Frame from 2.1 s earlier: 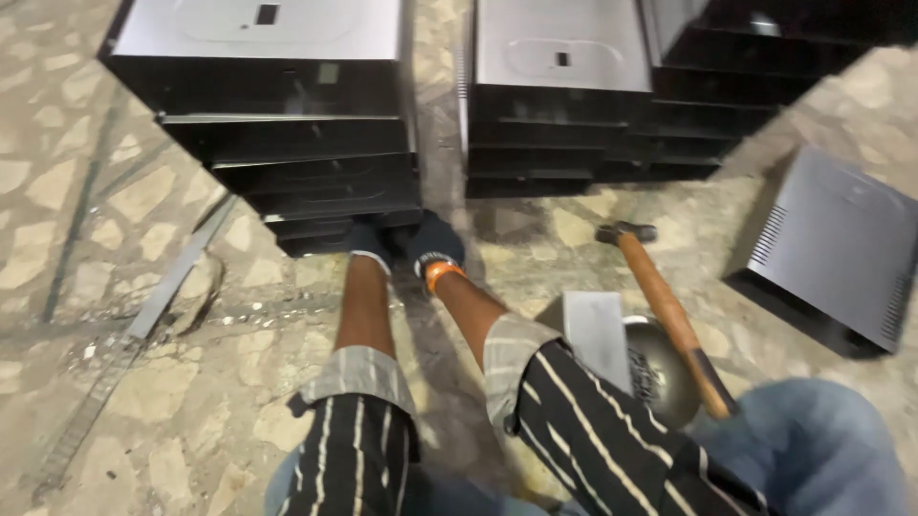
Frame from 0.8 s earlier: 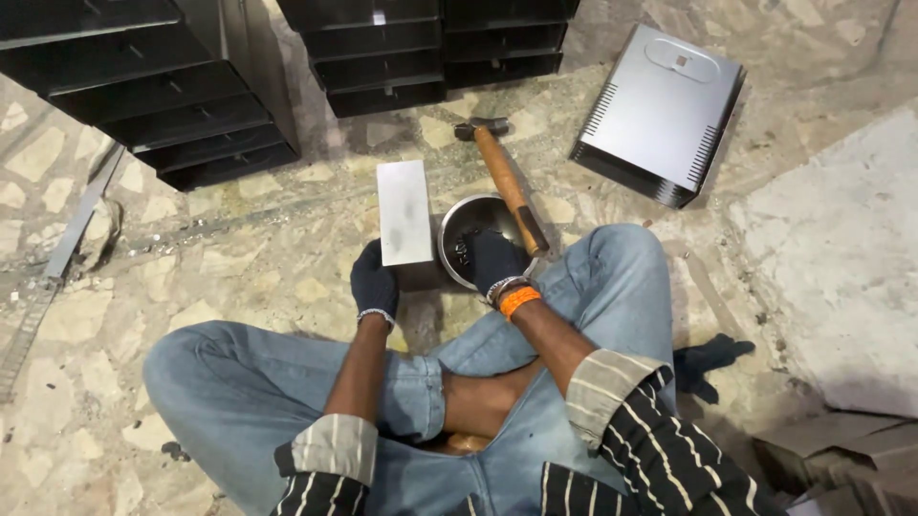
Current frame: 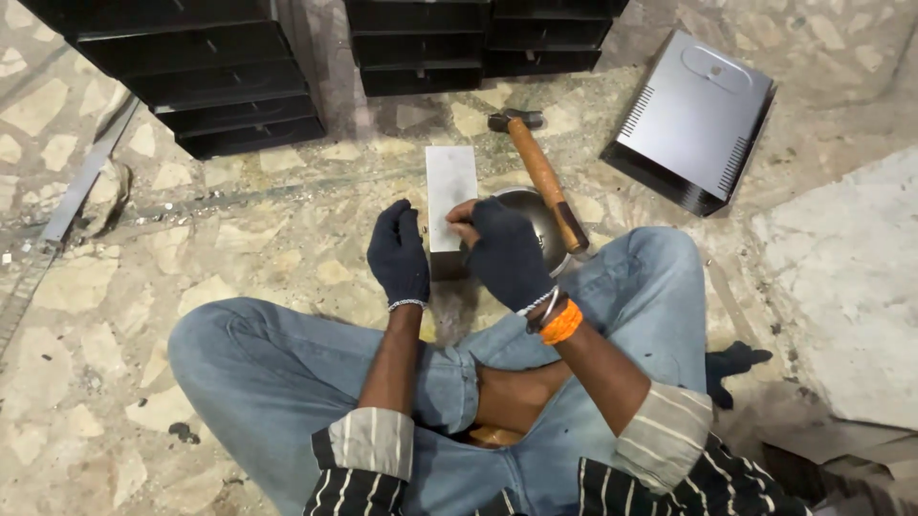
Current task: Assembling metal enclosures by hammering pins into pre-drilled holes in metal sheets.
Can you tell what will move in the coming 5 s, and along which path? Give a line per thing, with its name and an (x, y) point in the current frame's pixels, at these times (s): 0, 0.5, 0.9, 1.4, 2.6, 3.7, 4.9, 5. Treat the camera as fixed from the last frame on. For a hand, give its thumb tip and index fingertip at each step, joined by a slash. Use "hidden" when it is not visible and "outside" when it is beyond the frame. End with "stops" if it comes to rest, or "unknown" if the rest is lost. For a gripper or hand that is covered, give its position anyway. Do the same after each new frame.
vented sheet-metal enclosure cover: (691, 118) (691, 118) (691, 118) (691, 118) (691, 118) (716, 164) (546, 116) (514, 121)
left hand: (408, 214)/(406, 205) (409, 213)/(407, 206) (411, 217)/(408, 209) (410, 216)/(408, 208) (396, 212)/(389, 198) (717, 178)/(723, 187) (512, 163)/(473, 116) (443, 163)/(436, 152)
right hand: (455, 227)/(454, 222) (453, 244)/(441, 233) (460, 238)/(442, 210) (484, 221)/(497, 204) (536, 207)/(539, 200) (720, 226)/(726, 207) (663, 154)/(678, 123) (639, 183)/(643, 145)

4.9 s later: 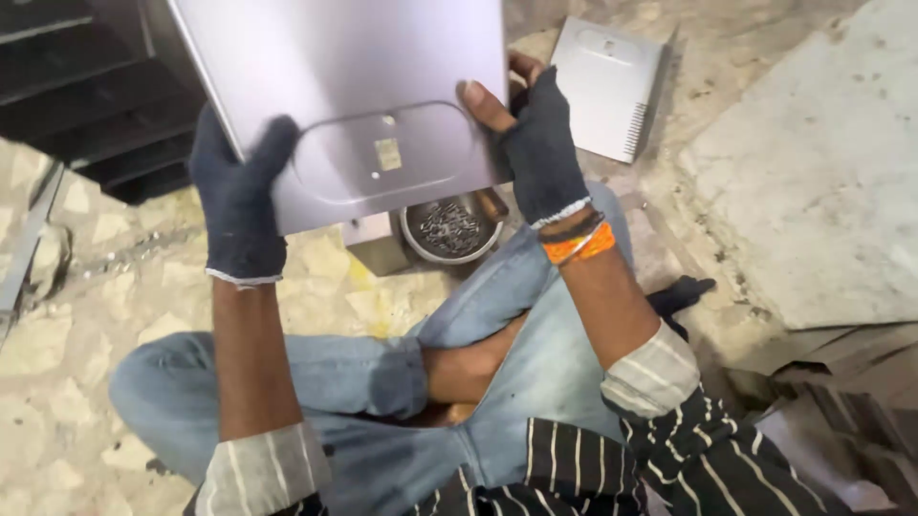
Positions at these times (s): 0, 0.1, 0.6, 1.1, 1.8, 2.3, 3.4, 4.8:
wooden-handled hammer: (489, 202) (489, 202) (489, 202) (489, 202) (489, 202) (489, 202) (489, 202) (447, 132)
vented sheet-metal enclosure cover: (359, 79) (329, 91) (311, 130) (303, 140) (303, 139) (305, 133) (311, 135) (320, 133)
left hand: (311, 136)/(262, 94) (254, 151)/(256, 141) (262, 203)/(266, 181) (259, 210)/(261, 186) (264, 211)/(265, 189) (265, 207)/(271, 191) (271, 211)/(275, 193) (273, 215)/(281, 196)
right hand: (471, 93)/(493, 58) (455, 130)/(466, 88) (409, 209)/(429, 143) (404, 212)/(422, 147) (406, 212)/(423, 147) (408, 205)/(423, 145) (410, 212)/(430, 149) (457, 142)/(466, 128)

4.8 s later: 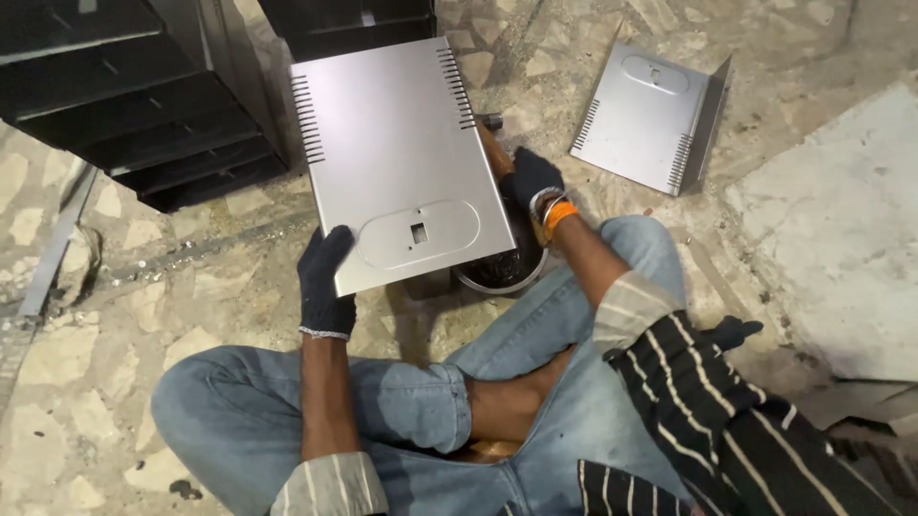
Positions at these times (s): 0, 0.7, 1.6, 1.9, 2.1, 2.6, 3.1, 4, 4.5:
wooden-handled hammer: (501, 162) (510, 211) (474, 245) (463, 308) (497, 239) (461, 276) (465, 298) (590, 225) (545, 209)
right hand: (507, 172)/(516, 158) (508, 264)/(531, 244) (468, 284)/(492, 268) (464, 328)/(491, 302) (476, 275)/(502, 234) (459, 304)/(491, 275) (475, 318)/(503, 288) (543, 222)/(563, 214) (522, 193)/(540, 205)

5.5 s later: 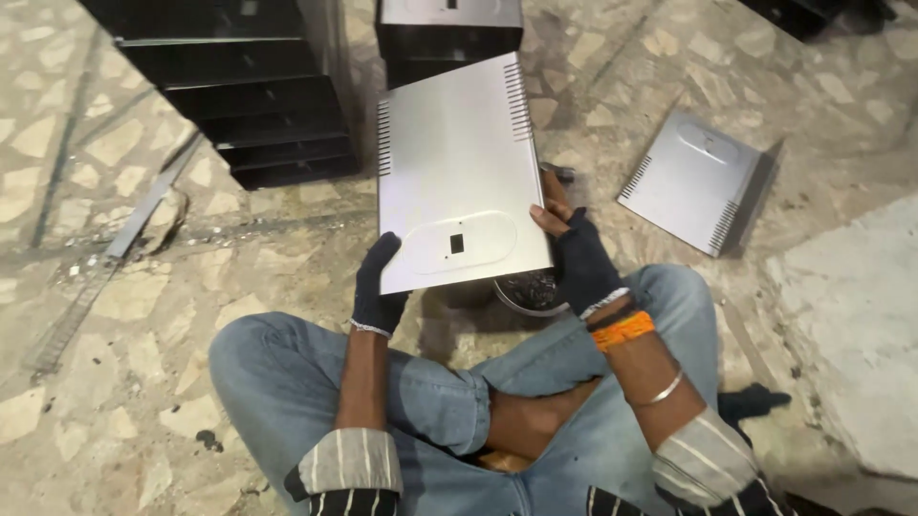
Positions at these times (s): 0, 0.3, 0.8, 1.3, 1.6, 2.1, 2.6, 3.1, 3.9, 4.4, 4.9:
vented sheet-metal enclosure cover: (459, 175) (407, 147) (311, 228) (295, 232) (281, 234) (278, 200) (271, 207) (264, 224) (296, 223) stops
left hand: (386, 242)/(399, 237) (367, 247)/(391, 239) (326, 259)/(344, 236) (305, 259)/(308, 248) (278, 252)/(275, 261) (276, 228)/(271, 230) (295, 262)/(297, 276) (248, 272)/(232, 272) (512, 311)/(489, 263) (524, 308)/(476, 232) (520, 309)/(477, 237)
right hand: (538, 210)/(529, 202) (418, 187)/(414, 181) (246, 223)/(260, 223) (330, 316)/(312, 288) (376, 370)/(358, 345) (340, 280)/(360, 230) (313, 276)/(334, 243) (364, 290)/(363, 273) (536, 283)/(537, 268) (544, 281)/(543, 276) (544, 282)/(543, 271)

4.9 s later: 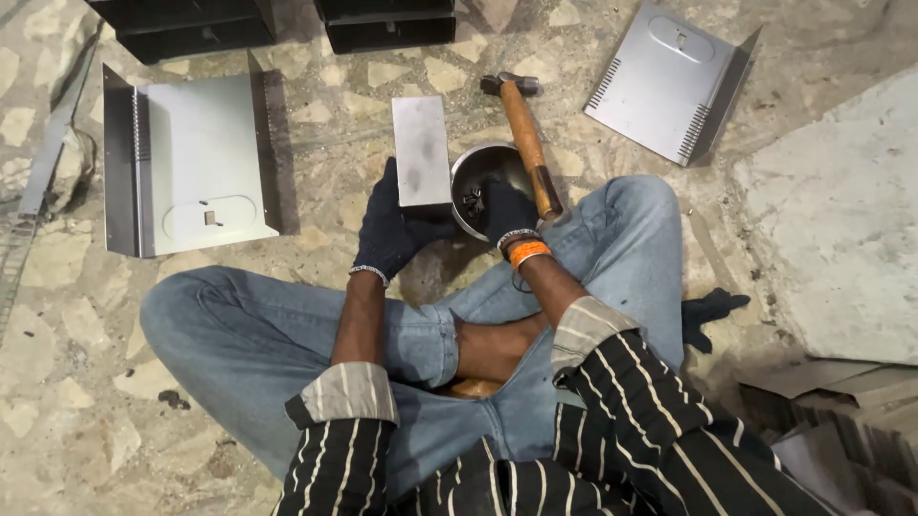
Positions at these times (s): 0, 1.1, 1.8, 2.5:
left hand: (453, 233)/(400, 160) (418, 204)/(361, 138) (362, 181)/(362, 150) (360, 178)/(365, 149)
right hand: (487, 204)/(485, 192) (475, 156)/(476, 172) (421, 187)/(414, 188) (449, 160)/(445, 157)

